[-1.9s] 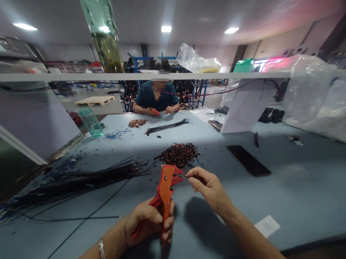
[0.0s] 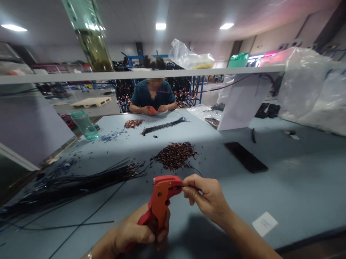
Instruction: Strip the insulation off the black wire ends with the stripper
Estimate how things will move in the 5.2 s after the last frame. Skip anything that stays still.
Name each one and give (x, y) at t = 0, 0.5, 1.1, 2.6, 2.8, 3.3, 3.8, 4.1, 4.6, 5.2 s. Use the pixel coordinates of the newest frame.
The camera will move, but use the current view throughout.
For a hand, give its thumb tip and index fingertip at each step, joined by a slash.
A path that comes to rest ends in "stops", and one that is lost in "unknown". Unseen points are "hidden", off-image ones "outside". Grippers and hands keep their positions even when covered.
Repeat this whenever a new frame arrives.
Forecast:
red and orange wire stripper: (159, 206) (159, 205) (161, 206) (162, 206) (163, 206) (162, 206) (158, 198) (151, 188) (156, 194) (155, 200)
left hand: (152, 246)/(162, 230) (153, 245)/(164, 229) (157, 245)/(162, 231) (159, 244)/(164, 232) (162, 241)/(164, 232) (168, 233)/(161, 236) (163, 222)/(159, 225) (155, 210)/(161, 202) (157, 226)/(166, 212) (161, 236)/(163, 224)

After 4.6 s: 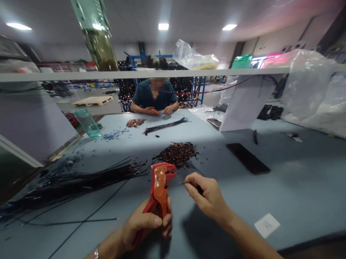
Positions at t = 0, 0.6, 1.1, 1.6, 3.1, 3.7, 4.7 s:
left hand: (160, 224)/(169, 211) (165, 233)/(166, 222) (161, 227)/(160, 226) (163, 228)/(163, 224) (163, 229)/(171, 211) (164, 227)/(171, 210) (166, 218)/(161, 216)

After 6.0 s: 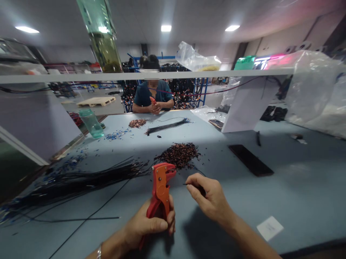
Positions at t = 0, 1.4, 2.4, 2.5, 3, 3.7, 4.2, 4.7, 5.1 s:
red and orange wire stripper: (162, 193) (165, 191) (164, 190) (168, 196) (177, 207) (176, 206) (175, 207) stops
short black wire: (187, 184) (182, 189) (185, 183) (188, 183) (180, 193) hidden hidden hidden hidden
left hand: (167, 227)/(172, 210) (163, 217)/(172, 210) (171, 214)/(173, 191) (170, 211)/(172, 190) (164, 217)/(173, 194) (162, 215)/(172, 191) (161, 216)/(170, 199) (161, 214)/(170, 199) (161, 214)/(169, 211)
right hand: (189, 185)/(188, 191) (185, 190)/(182, 195) (187, 184)/(185, 189) (185, 184)/(184, 190) (183, 200)/(184, 197) (180, 203)/(182, 201) (183, 202)/(188, 203) (184, 202)/(189, 203) (182, 206)/(182, 204)

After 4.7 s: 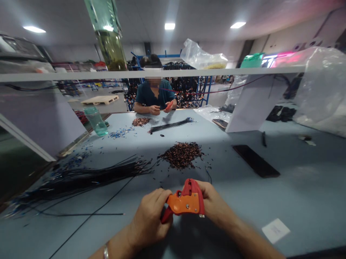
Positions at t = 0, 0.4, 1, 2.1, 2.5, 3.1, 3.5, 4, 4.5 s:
red and orange wire stripper: (177, 204) (176, 205) (160, 183) (173, 196) (174, 196) (170, 192) (170, 191) (168, 187) (167, 186)
short black wire: hidden hidden (187, 184) (189, 182) (190, 183) (193, 177) (195, 174) (190, 173) (192, 173)
left hand: (164, 212)/(174, 198) (164, 212)/(172, 209) (163, 201)/(173, 192) (164, 228)/(185, 203) (166, 212)/(185, 208) (171, 226)/(182, 207) (170, 223)/(182, 206) (173, 213)/(179, 197) (172, 210)/(177, 196)
right hand: (188, 201)/(193, 202) (186, 205)/(186, 203) (187, 186)/(188, 189) (187, 183)/(184, 182) (187, 184)/(187, 187) (190, 180)/(189, 164) (196, 173)/(196, 177) (193, 182)/(190, 175) (194, 177)/(190, 176)

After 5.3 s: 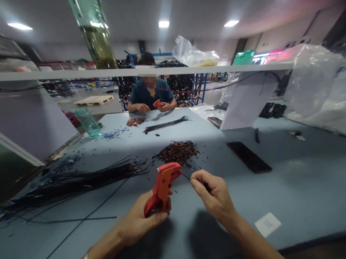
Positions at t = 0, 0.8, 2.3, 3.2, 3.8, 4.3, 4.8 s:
red and orange wire stripper: (162, 191) (165, 195) (164, 196) (165, 195) (159, 189) (154, 180) (159, 188)
short black wire: (190, 179) (190, 180) (190, 180) (190, 178) (192, 172) (192, 169) (182, 184)
left hand: (169, 213)/(171, 202) (166, 224)/(175, 206) (168, 220)/(169, 218) (174, 218)/(167, 220) (165, 204)/(161, 208) (162, 197)/(165, 191) (168, 208)/(170, 201)
right hand: (193, 179)/(194, 189) (191, 179)/(190, 188) (191, 179)/(189, 186) (191, 179)/(187, 186) (194, 173)/(192, 178) (194, 171)/(192, 175) (184, 185)/(184, 193)

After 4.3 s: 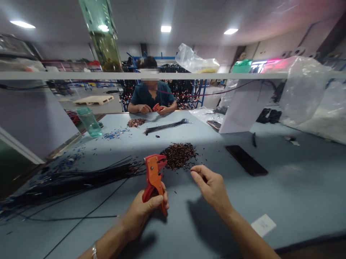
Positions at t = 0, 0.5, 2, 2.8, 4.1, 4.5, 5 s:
red and orange wire stripper: (155, 180) (160, 187) (173, 204) (171, 202) (169, 203) (168, 202) (164, 193)
short black wire: (191, 170) (182, 184) (177, 188) hidden hidden hidden (184, 190)
left hand: (163, 196)/(166, 190) (169, 206)/(170, 201) (165, 208)/(169, 192) (163, 204)/(167, 190) (162, 205)/(165, 198) (161, 205)/(164, 204) (161, 198)/(160, 198)
right hand: (194, 172)/(192, 176) (184, 185)/(184, 193) (180, 194)/(182, 194) (176, 197)/(180, 202) (180, 201)/(179, 203) (181, 202)/(180, 204) (178, 196)/(180, 200)

